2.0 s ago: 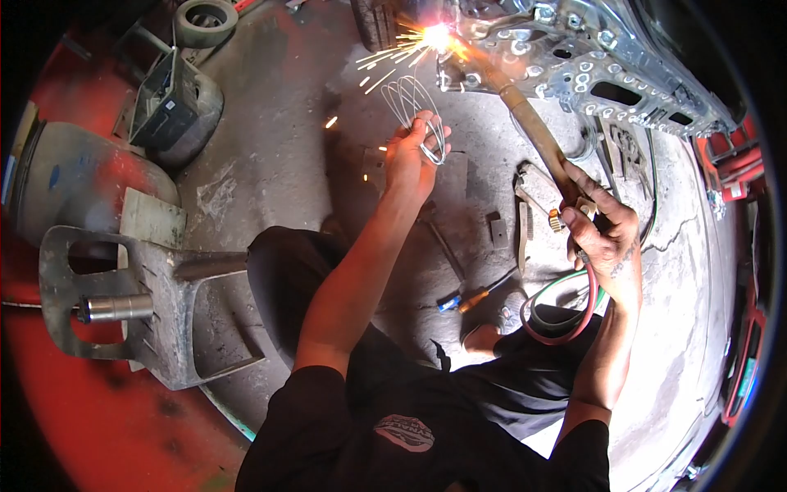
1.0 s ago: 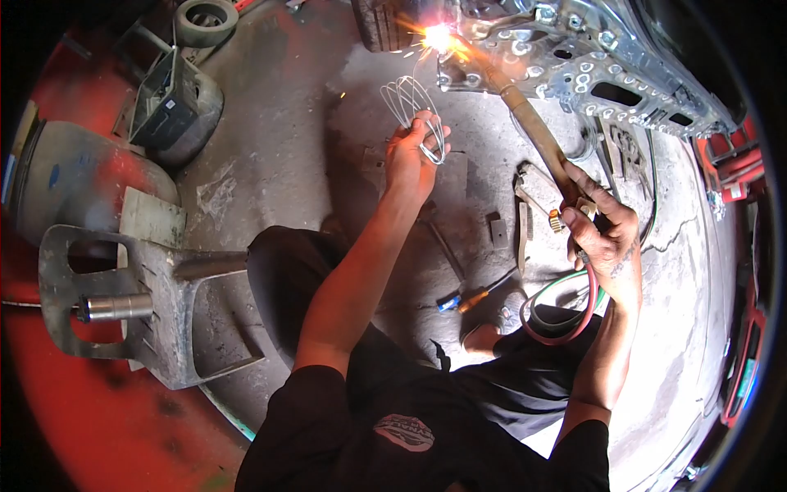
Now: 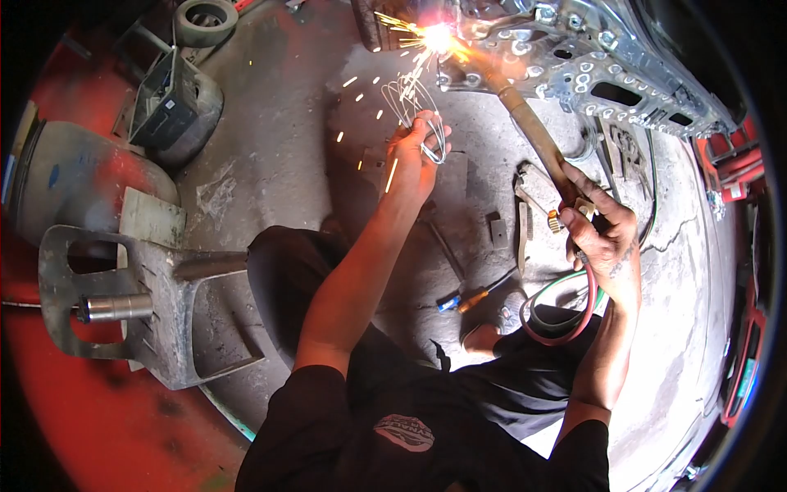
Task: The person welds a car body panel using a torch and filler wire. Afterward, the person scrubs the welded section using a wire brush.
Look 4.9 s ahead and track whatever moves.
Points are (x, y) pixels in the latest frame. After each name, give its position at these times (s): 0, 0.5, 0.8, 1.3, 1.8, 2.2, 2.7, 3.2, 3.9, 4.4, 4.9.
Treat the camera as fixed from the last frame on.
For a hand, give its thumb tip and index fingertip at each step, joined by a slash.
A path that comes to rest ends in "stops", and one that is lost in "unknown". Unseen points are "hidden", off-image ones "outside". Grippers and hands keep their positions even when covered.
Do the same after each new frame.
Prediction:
gas welding torch: (541, 140) (541, 140) (541, 140) (540, 140) (538, 140) (523, 164) (509, 191) (507, 209) (653, 225) (577, 286) (548, 295)
small coil of filler wire: (416, 116) (416, 115) (415, 115) (416, 116) (413, 117) (492, 242) (505, 264) (496, 268) (495, 238) (467, 230) (429, 216)
left hand: (418, 119)/(426, 112) (419, 119)/(427, 113) (417, 120)/(425, 113) (419, 120)/(427, 114) (416, 121)/(427, 118) (492, 214)/(506, 222) (515, 246)/(529, 266) (502, 252)/(507, 257) (500, 242)/(505, 252) (482, 233)/(483, 241) (447, 229)/(437, 222)
right hand: (563, 215)/(566, 174) (563, 215)/(567, 173) (564, 216)/(565, 171) (564, 215)/(564, 171) (562, 216)/(563, 172) (551, 231)/(550, 191) (530, 248)/(530, 217) (529, 247)/(522, 230) (657, 234)/(664, 223) (593, 306)/(589, 302) (561, 314)/(561, 308)

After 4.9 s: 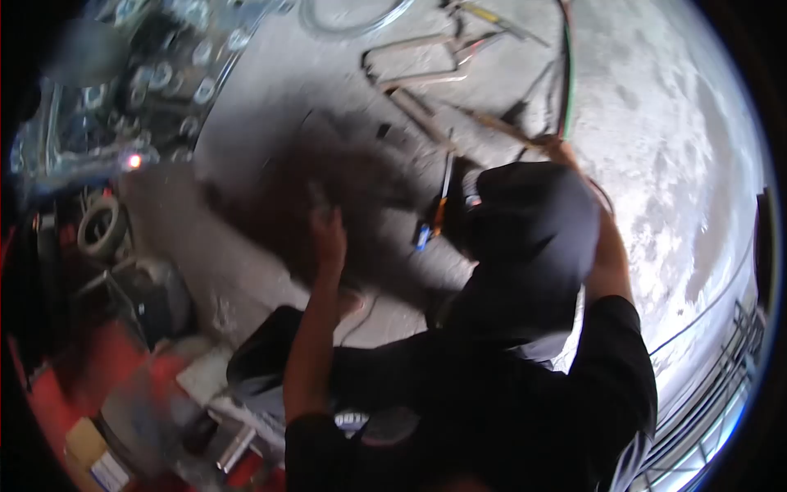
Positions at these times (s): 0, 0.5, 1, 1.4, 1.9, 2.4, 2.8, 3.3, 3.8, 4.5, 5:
gas welding torch: (516, 133) (494, 125) stops
small coil of filler wire: (321, 204) (369, 168) stops
metal-handled hammer: (391, 202) (391, 202) (360, 196) (291, 181) (176, 120) (179, 135) (300, 180) (364, 223) stops
wooden wire brush: (419, 116) (419, 116) (419, 116) (419, 116) (419, 116) (419, 116) (419, 116) (416, 112) (262, 204) (157, 163) (141, 243)
left hand: (335, 206)/(327, 206) (341, 199)/(323, 179) (343, 299)/(335, 273) (364, 320)/(360, 299) (358, 308)/(360, 291) (356, 310)/(358, 292) (359, 321)/(360, 306) (364, 317)/(368, 297) (300, 229)/(317, 223) (183, 203)/(170, 206) (161, 261)/(152, 266)
right hand: (543, 143)/(537, 136) (491, 113)/(480, 102) (384, 210)/(376, 197) (313, 184)/(315, 174) (200, 98)/(201, 83) (197, 102)/(195, 88) (326, 177)/(332, 170) (419, 140)/(426, 129) (302, 219)/(302, 211) (372, 196)/(357, 173) (371, 227)/(347, 202)

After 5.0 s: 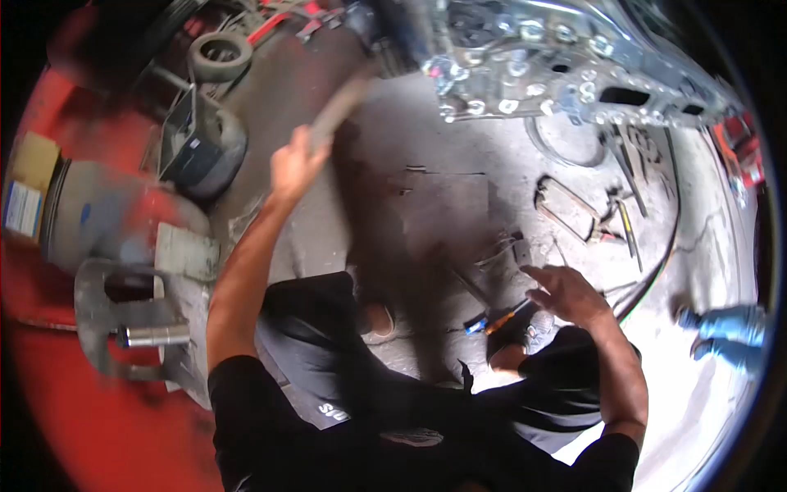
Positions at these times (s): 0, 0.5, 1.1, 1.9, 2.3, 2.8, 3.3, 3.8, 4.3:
wooden wire brush: (337, 111) (305, 109) (410, 121) (443, 179) (407, 115) (404, 121) (415, 119) (441, 157) (479, 168)
left hand: (330, 143)/(314, 134) (318, 140)/(301, 137) (420, 158)/(403, 155) (439, 207)/(420, 188) (388, 137)/(404, 146) (380, 126)/(397, 144) (397, 145)/(414, 157) (446, 186)/(433, 182) (489, 252)/(477, 219)
right hand: (530, 297)/(526, 269) (538, 296)/(534, 268) (537, 300)/(532, 272) (525, 299)/(529, 282) (541, 302)/(539, 275) (530, 299)/(527, 273) (528, 304)/(526, 279) (538, 291)/(535, 266) (484, 216)/(489, 212)

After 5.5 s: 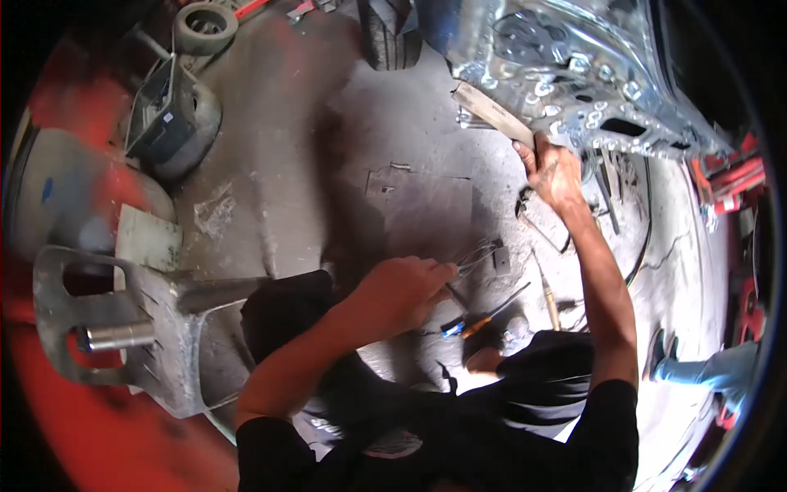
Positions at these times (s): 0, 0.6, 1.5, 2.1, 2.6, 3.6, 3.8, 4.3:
metal-handled hammer: (455, 294) (455, 294) (455, 294) (463, 302) (481, 284) (575, 279) (597, 266) (705, 348)
wooden wire brush: (494, 116) (477, 135) (465, 232) stops
left hand: (450, 295)/(455, 272) (443, 321)/(451, 296) (444, 290)/(449, 269) (365, 296)/(368, 278) (380, 265)/(375, 251) (405, 241)/(406, 237) (427, 239)/(428, 236) (455, 388)/(445, 363)
right hand: (504, 137)/(523, 135) (492, 164)/(504, 169) (449, 299)/(448, 287) (445, 305)/(446, 296) (453, 300)/(457, 290) (554, 311)/(562, 307) (564, 300)/(565, 302) (606, 400)/(600, 398)

